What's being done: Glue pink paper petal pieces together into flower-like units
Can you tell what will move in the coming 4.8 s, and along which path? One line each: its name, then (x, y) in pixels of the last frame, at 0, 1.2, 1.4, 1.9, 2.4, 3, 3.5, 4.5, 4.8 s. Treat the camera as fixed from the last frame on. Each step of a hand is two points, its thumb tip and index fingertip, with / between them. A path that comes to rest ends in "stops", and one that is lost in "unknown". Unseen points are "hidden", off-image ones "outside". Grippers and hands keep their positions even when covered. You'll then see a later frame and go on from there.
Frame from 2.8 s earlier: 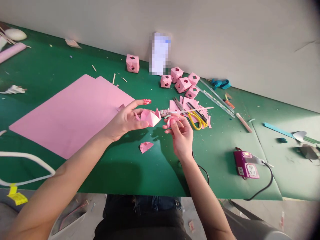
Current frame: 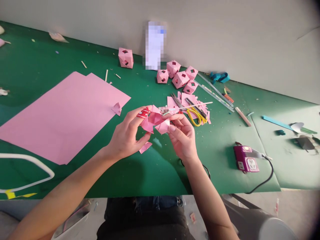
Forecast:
pink paper flower unit of joined petals: (150, 120) (148, 122) (149, 123) (148, 123) (149, 124) (149, 125) (151, 126) (141, 114) (138, 117)
pink paper petal piece: (163, 126) (167, 128) (166, 127) (164, 127) (164, 128) (162, 130) (161, 133) hidden hidden
left hand: (148, 130)/(149, 112) (150, 134)/(147, 119) (151, 137)/(149, 120) (151, 135)/(150, 120) (153, 137)/(151, 121) (153, 136)/(154, 122) (153, 138)/(155, 125) (128, 99)/(144, 109) (128, 98)/(145, 111)
right hand: (168, 126)/(169, 120) (175, 127)/(173, 117) (173, 127)/(172, 116) (170, 128)/(170, 115) (169, 128)/(168, 119) (167, 130)/(165, 127) (164, 132)/(164, 129) (165, 118)/(163, 111) (144, 112)/(140, 100)

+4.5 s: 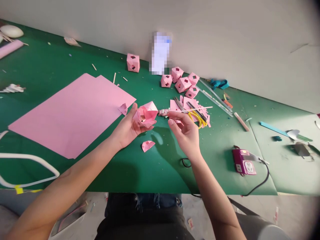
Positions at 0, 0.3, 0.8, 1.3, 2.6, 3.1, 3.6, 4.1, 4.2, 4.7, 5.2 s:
pink paper flower unit of joined petals: (146, 115) (145, 117) (152, 91) (152, 95) stops
pink paper petal piece: (123, 109) (123, 109) (123, 109) (124, 108) (153, 126) (152, 124) (156, 128) (157, 124) (157, 124) (156, 124) (160, 128)
left hand: (136, 100)/(149, 111) (136, 100)/(150, 112) (122, 93)/(119, 93) (131, 113)/(127, 96) (153, 125)/(151, 112) (149, 121)/(146, 111) (154, 132)/(152, 129) (156, 128)/(151, 110) (156, 126)/(151, 111) (157, 126)/(150, 111) (161, 133)/(154, 113)
right hand: (169, 119)/(167, 113) (150, 112)/(147, 102) (159, 90)/(156, 84) (161, 86)/(162, 84) (157, 127)/(155, 124) (157, 127)/(155, 129) (158, 128)/(155, 133) (158, 131)/(158, 131) (158, 130)/(158, 131) (165, 121)/(158, 128) (164, 127)/(161, 133)

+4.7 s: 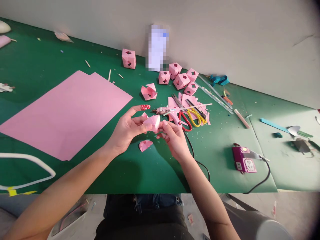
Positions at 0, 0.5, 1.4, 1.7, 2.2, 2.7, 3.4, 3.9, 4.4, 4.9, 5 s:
pink paper petal piece: (153, 123) (157, 127) (154, 128) (155, 128) (154, 129) (154, 129) (159, 123) (150, 128) (150, 126) (143, 119) (143, 118)
left hand: (153, 125)/(146, 109) (158, 133)/(151, 111) (154, 133)/(148, 112) (152, 135)/(159, 138) (151, 142)/(155, 141) (150, 141)/(155, 142) (152, 136)/(158, 131) (154, 126)/(146, 114) (152, 124)/(142, 113) (140, 121)/(136, 112) (139, 121)/(135, 113)
right hand: (162, 120)/(156, 127) (161, 126)/(158, 132) (166, 120)/(155, 123) (154, 131)/(154, 127) (156, 127)/(155, 127) (150, 137)/(152, 128) (158, 122)/(160, 127) (152, 126)/(151, 128) (156, 123)/(154, 129) (169, 117)/(175, 117) (171, 117)/(177, 118)

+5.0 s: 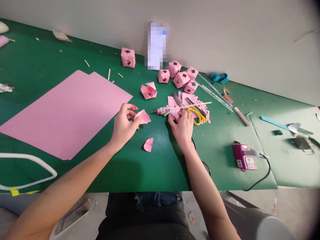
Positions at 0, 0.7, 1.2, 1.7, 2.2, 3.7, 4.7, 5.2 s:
pink hot glue gun: (170, 111) (172, 114) (171, 113) (171, 113) (172, 113) (172, 113) (179, 108) (173, 111)
left hand: (140, 120)/(136, 112) (140, 117)/(139, 115) stops
right hand: (171, 116)/(177, 116) (169, 121)/(179, 123) (169, 123)/(178, 123) (170, 123)/(176, 121) (172, 122)/(178, 122) (171, 122)/(178, 122) (176, 116)/(184, 121) (172, 112)/(179, 112)

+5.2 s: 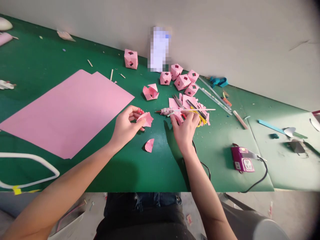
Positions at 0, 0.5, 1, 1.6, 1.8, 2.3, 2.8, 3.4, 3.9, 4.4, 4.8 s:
pink paper petal piece: (146, 119) (150, 124) (151, 127) (153, 127) (152, 126) (154, 125) (150, 124) (149, 124) (144, 119) stops
left hand: (147, 121)/(142, 116) (152, 124)/(146, 117) (152, 125)/(148, 119) (153, 126)/(151, 117) (150, 124)/(148, 115) (154, 128)/(155, 116) (150, 123)/(149, 116) (150, 122)/(147, 113) (143, 119)/(142, 111) (142, 119)/(141, 110) (140, 118)/(139, 109)
right hand: (173, 113)/(180, 113) (155, 123)/(155, 126) (152, 125)/(153, 131) (154, 126)/(157, 132) (152, 127)/(156, 132) (153, 125)/(155, 131) (152, 124)/(153, 127) (156, 121)/(154, 128) (177, 115)/(187, 116) (179, 121)/(187, 119) (170, 119)/(182, 121)

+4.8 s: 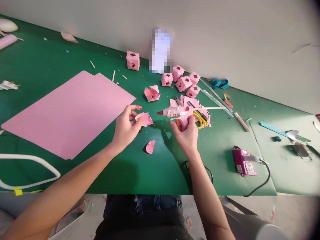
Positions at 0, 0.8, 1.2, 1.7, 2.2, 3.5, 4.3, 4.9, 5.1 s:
pink hot glue gun: (179, 113) (177, 116) (174, 116) (173, 116) (176, 115) (173, 117) stops
right hand: (171, 121)/(184, 123) (171, 124)/(181, 127) (171, 125)/(179, 128) (171, 126)/(178, 127) (172, 124)/(181, 127) (168, 126)/(177, 128) stops

